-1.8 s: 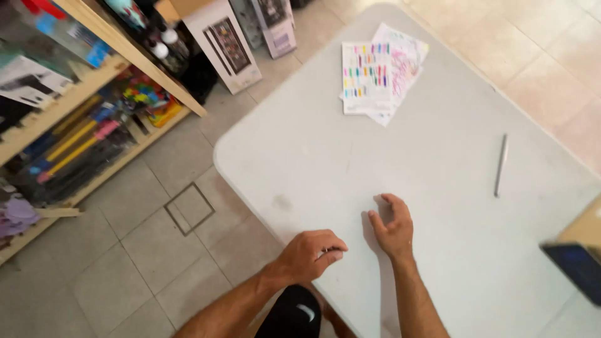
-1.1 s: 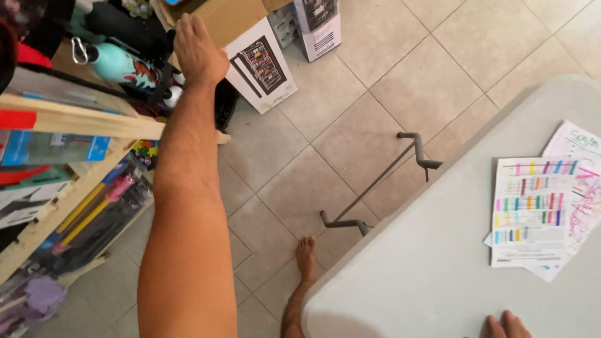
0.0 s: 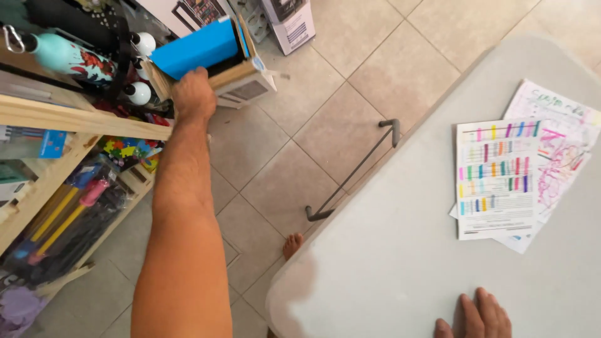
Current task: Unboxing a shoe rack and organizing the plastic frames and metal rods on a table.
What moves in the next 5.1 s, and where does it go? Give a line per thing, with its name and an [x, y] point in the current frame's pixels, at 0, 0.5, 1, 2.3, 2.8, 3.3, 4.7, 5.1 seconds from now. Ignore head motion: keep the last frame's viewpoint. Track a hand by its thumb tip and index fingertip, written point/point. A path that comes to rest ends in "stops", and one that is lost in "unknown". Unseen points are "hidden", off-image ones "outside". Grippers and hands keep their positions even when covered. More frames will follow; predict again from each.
white cardboard shoe rack box: [224, 73] outside outside outside outside outside outside outside
left hand: [204, 90]/[202, 80] outside outside outside outside outside outside outside
right hand: [443, 317]/[467, 298] outside outside outside outside outside outside outside

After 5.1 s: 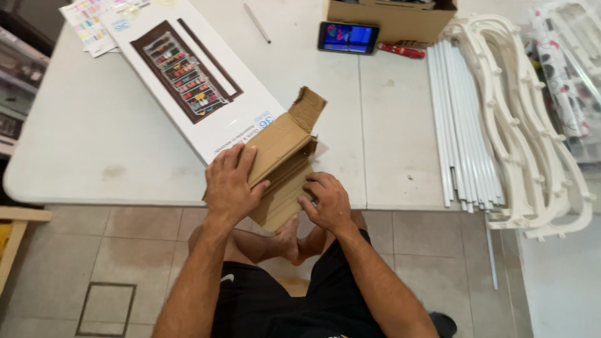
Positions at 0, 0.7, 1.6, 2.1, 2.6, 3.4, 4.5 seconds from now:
right hand: [300, 195]/[306, 188] [436, 152]/[464, 143] [431, 153]/[454, 148] [446, 149]/[470, 144] [527, 157]/[577, 157] [536, 162]/[590, 155] [554, 165]/[574, 150]

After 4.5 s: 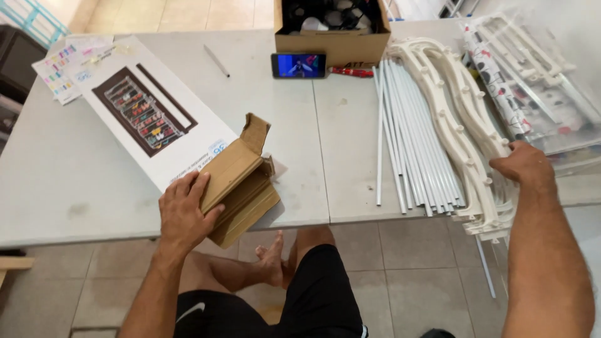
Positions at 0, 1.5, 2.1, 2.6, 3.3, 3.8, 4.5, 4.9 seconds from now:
bundle of white plastic frames: [460, 130] [457, 127] [448, 138] [449, 138] [453, 140] [494, 138] [566, 158] [498, 195]
left hand: [221, 208]/[206, 175] [219, 207]/[202, 174] [229, 206]/[214, 181] [385, 215]/[377, 183] [386, 221]/[382, 189] [384, 221]/[381, 190] [383, 221]/[379, 186] [377, 210]/[365, 174]
right hand: [493, 162]/[511, 147] [494, 168]/[501, 174] [488, 182]/[494, 178] [477, 179]/[492, 174] [490, 187]/[495, 174] [540, 178]/[557, 168] outside [492, 292]/[506, 275]

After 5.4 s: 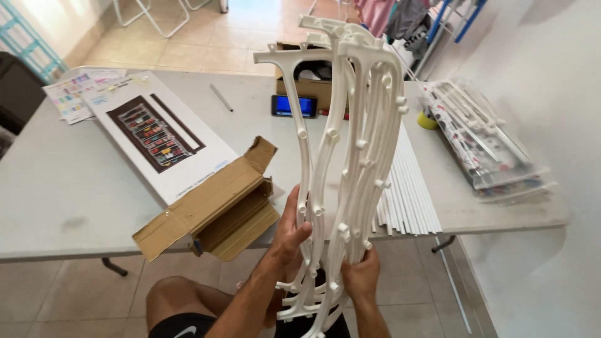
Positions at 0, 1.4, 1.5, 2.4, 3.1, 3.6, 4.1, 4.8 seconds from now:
bundle of white plastic frames: [338, 183] [213, 219] [200, 231] [196, 246] [192, 244] [188, 238] [182, 243] [180, 248]
left hand: [310, 226]/[301, 184] [212, 254]/[215, 241] [193, 271]/[205, 260] [148, 307]/[207, 225] [184, 303]/[206, 275] [179, 294]/[199, 245] [175, 279]/[187, 230] [176, 307]/[195, 279]
right hand: [336, 256]/[353, 241] [209, 273]/[219, 220] [213, 273]/[206, 243] [210, 281]/[217, 221] [214, 278]/[208, 236] [198, 290]/[226, 217] [199, 294]/[222, 221] [206, 275]/[232, 205]

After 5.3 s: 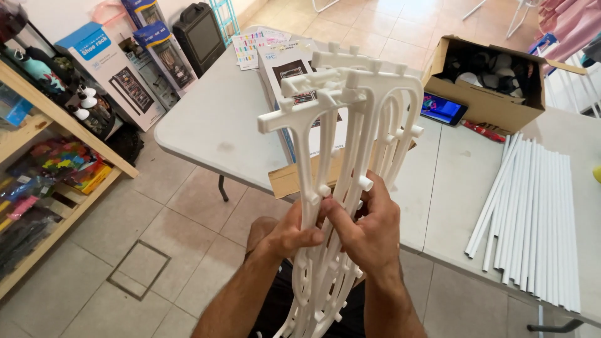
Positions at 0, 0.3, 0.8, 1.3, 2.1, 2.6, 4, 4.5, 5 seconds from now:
bundle of white plastic frames: [338, 197] [335, 199] [337, 199] [337, 201] [326, 205] [326, 206] [307, 231] [286, 228] [284, 212]
left hand: [334, 238]/[356, 206] [305, 201]/[347, 198] [307, 193]/[330, 199] [307, 207]/[333, 194] [291, 201]/[306, 202] [290, 212]/[301, 218] [289, 291]/[308, 244] [276, 289]/[293, 245] [273, 269]/[284, 227]
right hand: [326, 200]/[346, 179] [308, 204]/[330, 192] [306, 219]/[333, 203] [303, 211]/[336, 198] [295, 226]/[323, 202] [294, 233]/[322, 207] [329, 320]/[341, 242] [312, 298]/[300, 261] [323, 281]/[314, 263]

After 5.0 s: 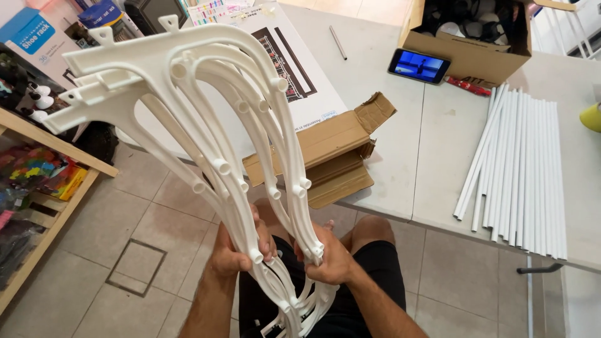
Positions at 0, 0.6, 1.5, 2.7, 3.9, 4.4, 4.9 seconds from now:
bundle of white plastic frames: [258, 202] [383, 261] [413, 275] [404, 262] [398, 267] [399, 271] [402, 272]
left hand: [249, 268]/[259, 219] [400, 306]/[403, 291] [395, 286]/[404, 266] [381, 249]/[384, 234] [319, 195]/[313, 194] [318, 205]/[323, 187] [322, 207]/[320, 198]
right hand: [309, 267]/[298, 250] [456, 321]/[440, 303] outside [444, 336]/[434, 310] outside/[436, 322] outside/[435, 334] outside/[437, 332]

